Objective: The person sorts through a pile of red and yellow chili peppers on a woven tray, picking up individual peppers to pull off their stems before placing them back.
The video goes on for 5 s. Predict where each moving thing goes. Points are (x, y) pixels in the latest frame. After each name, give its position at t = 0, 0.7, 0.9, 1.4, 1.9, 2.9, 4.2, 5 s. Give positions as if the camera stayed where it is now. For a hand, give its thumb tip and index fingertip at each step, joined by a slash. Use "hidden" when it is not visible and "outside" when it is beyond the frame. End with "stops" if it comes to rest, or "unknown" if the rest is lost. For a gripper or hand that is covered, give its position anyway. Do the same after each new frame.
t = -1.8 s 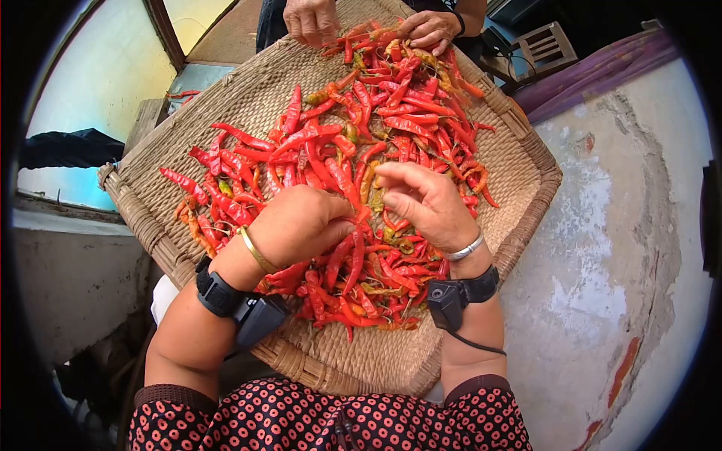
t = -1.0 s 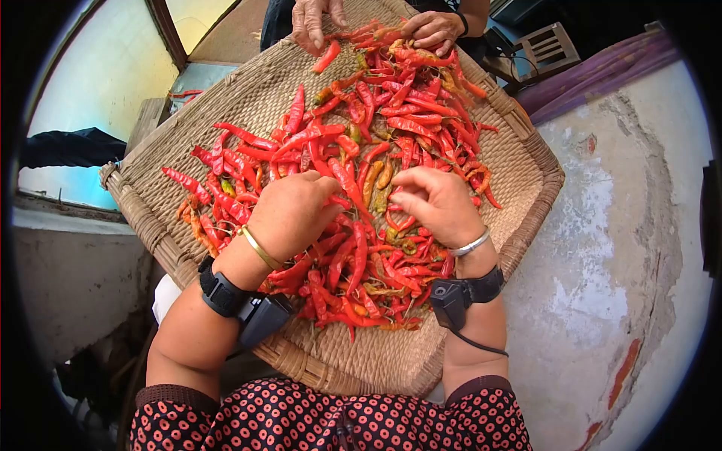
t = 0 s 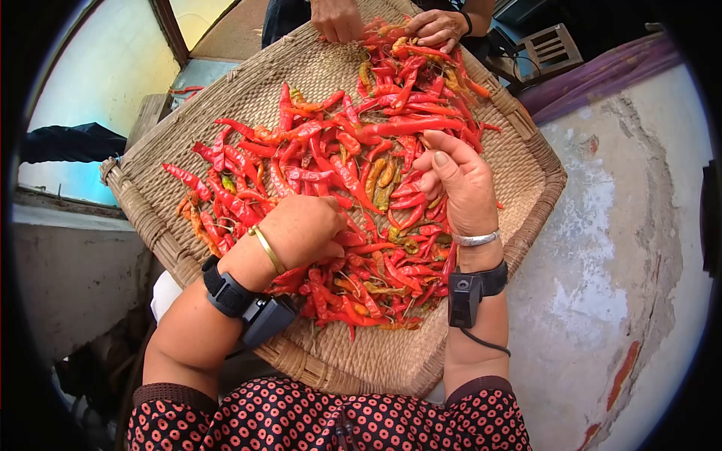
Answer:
orange-red chili pepper: hidden (372, 217) (401, 179) hidden hidden hidden hidden hidden
plump red chili pepper: hidden hidden hidden (406, 201) (403, 194) (363, 188) hidden hidden
left hand: (333, 249)/(335, 231) (348, 219)/(350, 196) (338, 221)/(335, 204) (332, 256)/(332, 236) (345, 235)/(347, 223) (358, 204)/(356, 206) (331, 226)/(339, 203) (346, 267)/(344, 236)
right hand: (413, 170)/(402, 164) (394, 231)/(401, 229) (437, 191)/(430, 191) (418, 203)/(416, 180) (414, 205)/(417, 200) (350, 229)/(359, 220) (394, 233)/(404, 223) (369, 254)/(376, 232)

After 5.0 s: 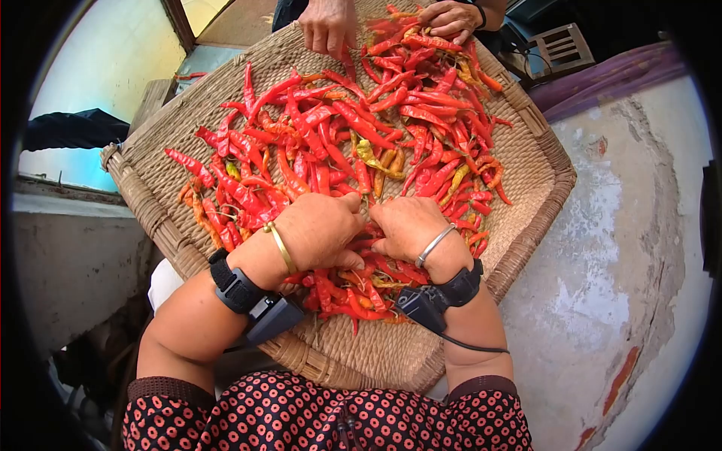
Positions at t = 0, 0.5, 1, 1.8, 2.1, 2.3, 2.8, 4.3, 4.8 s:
long red chili pepper: hidden hidden (384, 214) (391, 185) (364, 45) hidden hidden hidden hidden
left hand: (352, 259)/(351, 227) (345, 242)/(349, 219) (366, 234)/(359, 222) (351, 196)/(346, 193) (364, 157)/(371, 117) (361, 214)/(359, 203) (360, 242)/(364, 234) (373, 198)/(376, 176) (374, 294)/(381, 274)
right hand: (377, 246)/(384, 224) (377, 233)/(381, 224) (417, 203)/(414, 202) (414, 232)/(413, 211) (423, 221)/(422, 200) (435, 210)/(434, 190) (429, 216)/(432, 201) (427, 220)/(425, 203) (425, 215)/(427, 201)

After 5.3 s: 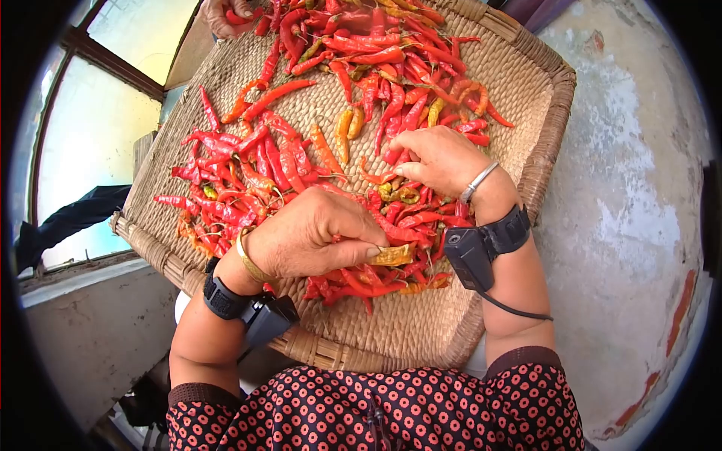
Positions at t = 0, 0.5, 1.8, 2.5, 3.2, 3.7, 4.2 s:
wrinkled yellow chili pepper: (390, 256) (318, 183) (242, 88) hidden hidden hidden hidden
thick red chili pepper: hidden hidden hidden (331, 174) (330, 193) (304, 139) (280, 21)
left hand: (372, 260)/(374, 250) (298, 164)/(296, 182) (243, 106)/(234, 54) (322, 181)/(328, 166) (326, 163)/(334, 164) (269, 116)/(292, 118) (229, 89)/(249, 73)
right hand: (399, 169)/(400, 154) (403, 169)/(398, 153) (400, 170)/(396, 154) (396, 173)/(391, 151) (390, 178)/(388, 173) (389, 189)/(389, 182) (386, 198)/(387, 192)

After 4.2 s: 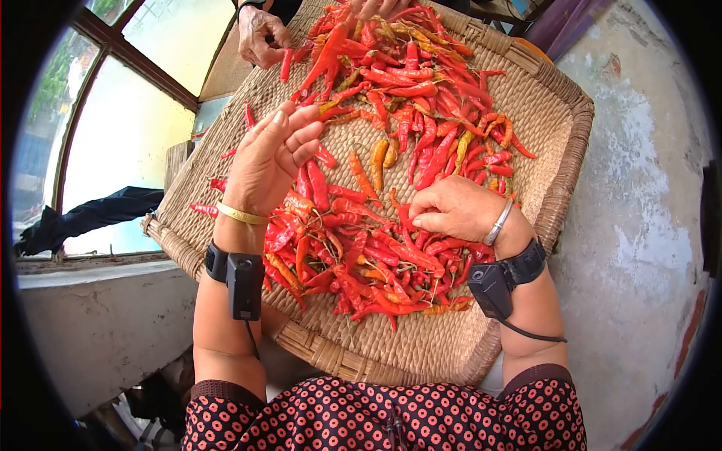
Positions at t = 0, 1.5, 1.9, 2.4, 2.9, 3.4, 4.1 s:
long red chili pepper: hidden hidden hidden (360, 118) (288, 71) hidden hidden
left hand: (279, 114)/(297, 100) (364, 212)/(372, 192) (386, 220)/(391, 189) (320, 134)/(330, 123) (323, 168)/(314, 134) (366, 217)/(374, 193) (388, 280)/(394, 267)
right hand: (418, 224)/(419, 219) (435, 193)/(422, 169) (425, 188)/(426, 184) (427, 169)/(420, 155) (458, 170)/(460, 151) (437, 234)/(423, 211) (426, 227)/(428, 212)

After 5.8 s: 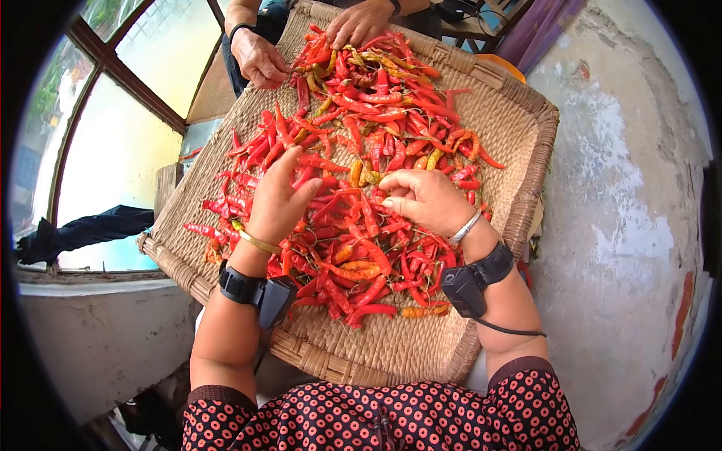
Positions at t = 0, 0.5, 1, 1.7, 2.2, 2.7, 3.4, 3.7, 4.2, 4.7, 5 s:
bright red chili pepper: hidden hidden hidden hidden hidden hidden hidden hidden (363, 227) (354, 207) hidden
left hand: (317, 178)/(301, 149) (325, 216)/(318, 207) (327, 183)/(322, 162) (336, 229)/(330, 239) (345, 215)/(347, 199) (362, 244)/(368, 220) (296, 164)/(293, 147) (348, 246)/(356, 213) (362, 239)/(364, 209) (346, 204)/(346, 220) (327, 175)/(304, 149)
right hand: (387, 197)/(387, 183) (378, 249)/(364, 226) (369, 228)/(376, 225) (373, 207)/(378, 211) (373, 254)/(390, 242) (382, 234)/(386, 229) (397, 190)/(401, 185) (395, 221)/(396, 203) (394, 226)/(397, 222) (403, 192)/(404, 189) (403, 194)/(406, 174)

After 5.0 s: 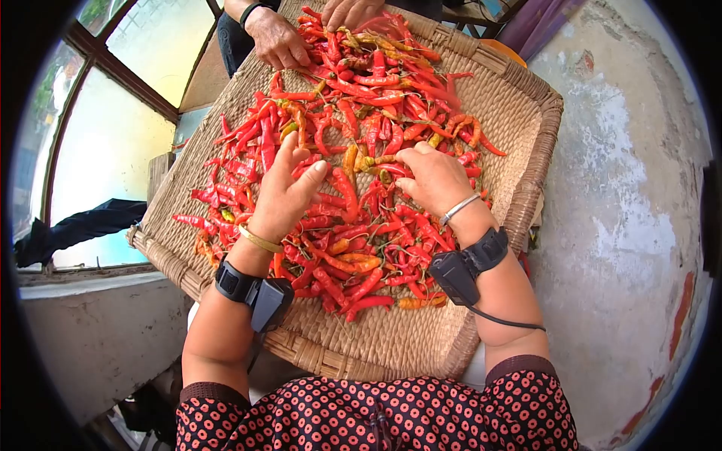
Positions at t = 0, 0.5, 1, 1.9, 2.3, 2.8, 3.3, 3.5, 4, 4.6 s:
plump red chili pepper: hidden (363, 225) (378, 211) hidden hidden hidden hidden hidden hidden hidden
curved red chili pepper: hidden hidden hidden hidden (368, 208) (329, 129) hidden hidden hidden hidden
curved orange-red chili pepper: hidden hidden hidden hidden hidden hidden hidden hidden (377, 238) (385, 203)
left hand: (319, 161)/(295, 134) (366, 240)/(373, 212) (369, 223)/(373, 225) (356, 226)/(359, 201) (373, 226)/(367, 209) (325, 154)/(335, 157) (355, 231)/(351, 217) (362, 235)/(362, 230) (366, 229)/(367, 227) (352, 208)/(353, 207)
right hand: (400, 180)/(404, 160) (407, 166)/(411, 163) (385, 189)/(375, 185) (387, 215)/(375, 200) (385, 203)/(384, 198) (385, 182)/(385, 173) (379, 220)/(377, 207) (380, 228)/(377, 217) (381, 214)/(363, 190) (398, 204)/(387, 193)

